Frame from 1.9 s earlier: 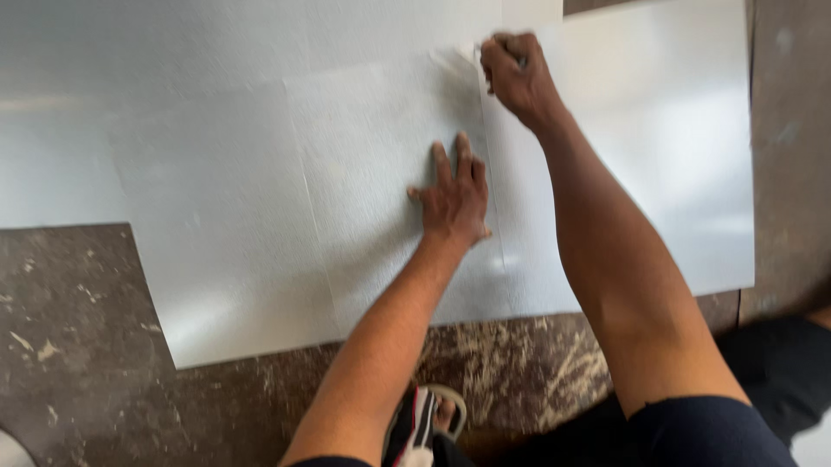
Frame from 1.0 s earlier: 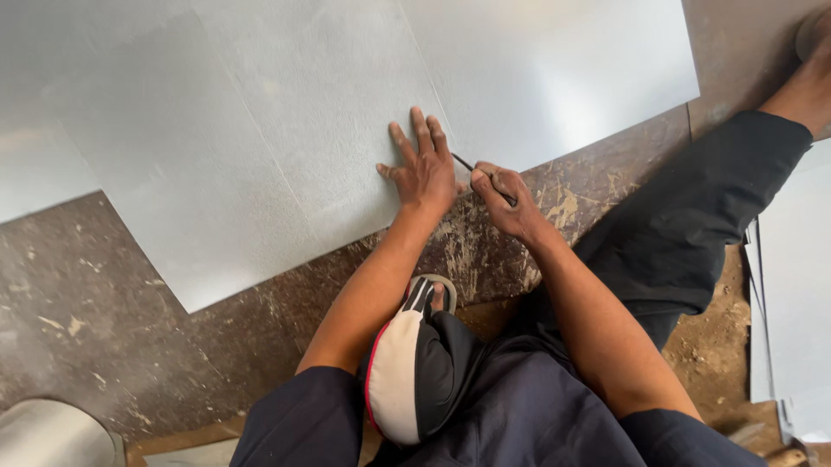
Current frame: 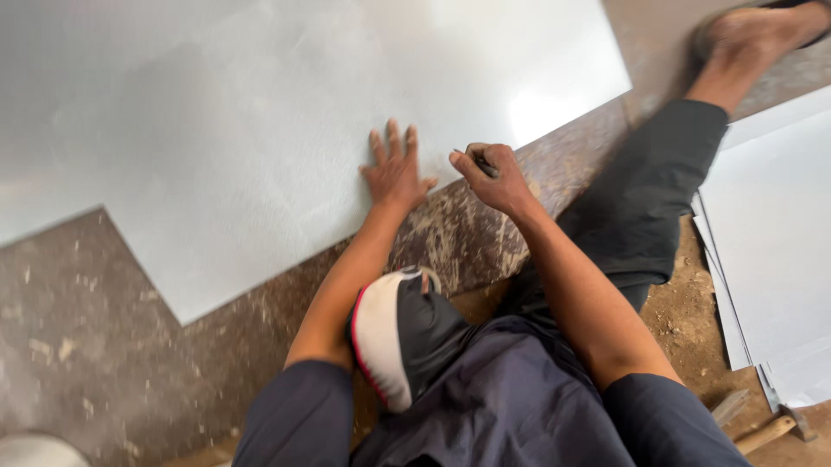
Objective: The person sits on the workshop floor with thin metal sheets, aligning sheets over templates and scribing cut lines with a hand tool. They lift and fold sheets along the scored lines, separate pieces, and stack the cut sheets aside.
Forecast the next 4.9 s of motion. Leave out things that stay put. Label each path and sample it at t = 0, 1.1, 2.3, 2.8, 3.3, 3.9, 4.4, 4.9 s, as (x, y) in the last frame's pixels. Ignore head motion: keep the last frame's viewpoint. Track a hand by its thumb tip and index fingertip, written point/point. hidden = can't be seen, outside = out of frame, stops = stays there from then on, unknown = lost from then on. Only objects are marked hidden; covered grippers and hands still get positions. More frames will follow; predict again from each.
thin dark metal scriber: (483, 165) (461, 161) (507, 159) (509, 158) (509, 158) stops
small galvanized template sheet: (318, 117) (360, 111) (387, 153) (391, 160) (387, 162) (355, 105) stops
long silver metal sheet: (351, 123) (259, 152) (242, 152) stops
left hand: (432, 180)/(406, 125) (243, 221)/(201, 193) (343, 210)/(301, 157) (351, 216)/(305, 159) (350, 218)/(303, 160) (341, 214)/(300, 148) stops
right hand: (464, 154)/(479, 175) (442, 184)/(458, 190) (482, 172)/(498, 174) stops

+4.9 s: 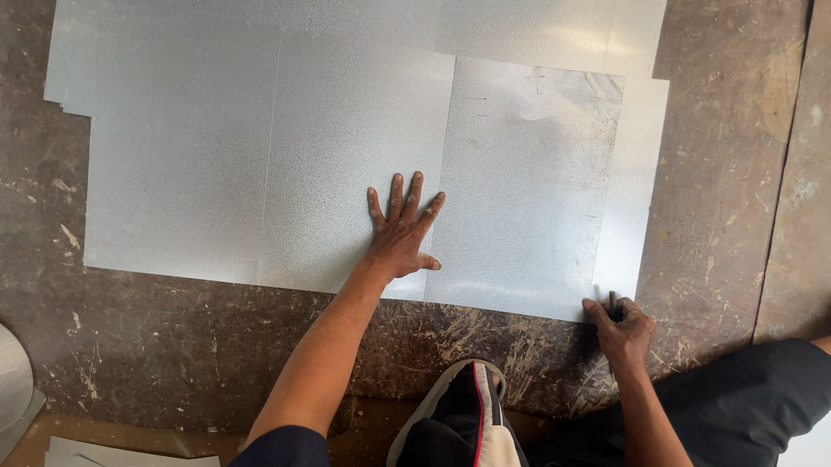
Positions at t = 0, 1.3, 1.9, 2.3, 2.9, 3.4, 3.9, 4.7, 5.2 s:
thin dark metal scriber: (613, 304) (616, 309) (585, 298) (614, 295) (661, 133) (647, 108) (608, 299) (609, 298) (695, 338)
left hand: (440, 268)/(444, 194) (435, 275)/(440, 201) (540, 237)/(549, 183) (571, 248)/(577, 169) (572, 247)/(591, 168) (573, 250)/(594, 173) (565, 246)/(585, 167) (559, 317)/(566, 247) (559, 303)/(569, 244)
right hand: (588, 303)/(600, 315) (593, 306)/(599, 316) (570, 299)/(584, 307) (595, 281)/(597, 306) (680, 119)/(639, 132) (639, 97)/(628, 126) (609, 290)/(601, 318) (607, 300)/(598, 317) (689, 341)/(686, 316)

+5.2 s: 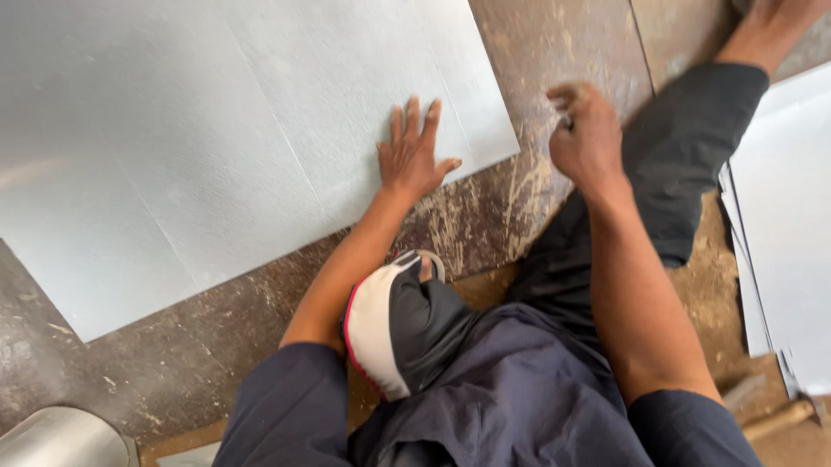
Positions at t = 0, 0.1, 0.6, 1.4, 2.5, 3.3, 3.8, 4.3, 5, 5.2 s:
thin dark metal scriber: (567, 119) (549, 122) (533, 120) (507, 178) (504, 189) outside (788, 380) outside (778, 373) outside
small galvanized template sheet: (353, 91) (353, 91) (353, 80) (290, 1) (307, 20) (321, 181) (317, 146) stops
long silver metal sheet: (247, 130) (247, 130) (240, 127) (149, 32) (441, 65) stops
long silver metal sheet: (787, 227) (787, 227) (787, 227) (787, 227) (787, 227) (787, 227) (790, 238) outside outside outside
left hand: (454, 162)/(428, 102) (428, 167)/(399, 120) (386, 215)/(361, 179) (283, 86)/(276, 52) (341, 126)/(304, 56) (343, 197)/(331, 166) (777, 248)/(795, 218) (766, 276)/(746, 263) outside outside
right hand: (563, 126)/(551, 104) (549, 127)/(545, 109) (516, 126)/(525, 140) (476, 154)/(472, 167) (475, 166)/(474, 180) outside (784, 353)/(784, 353) outside (793, 341)/(777, 338) outside/(830, 332)

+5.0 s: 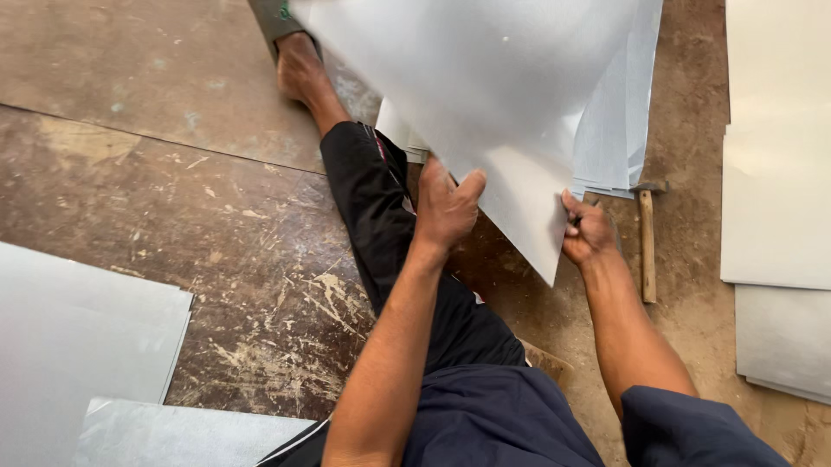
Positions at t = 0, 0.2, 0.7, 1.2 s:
thin dark metal scriber: (587, 211) (571, 185) (301, 244) (265, 348)
long silver metal sheet: (487, 71) (478, 64) (96, 206) (156, 327)
left hand: (475, 171)/(471, 147) (430, 150)/(408, 143) (34, 389)/outside outside
right hand: (566, 188)/(560, 195) (549, 164)/(552, 176) (254, 215)/(267, 222) (243, 370)/(262, 364)

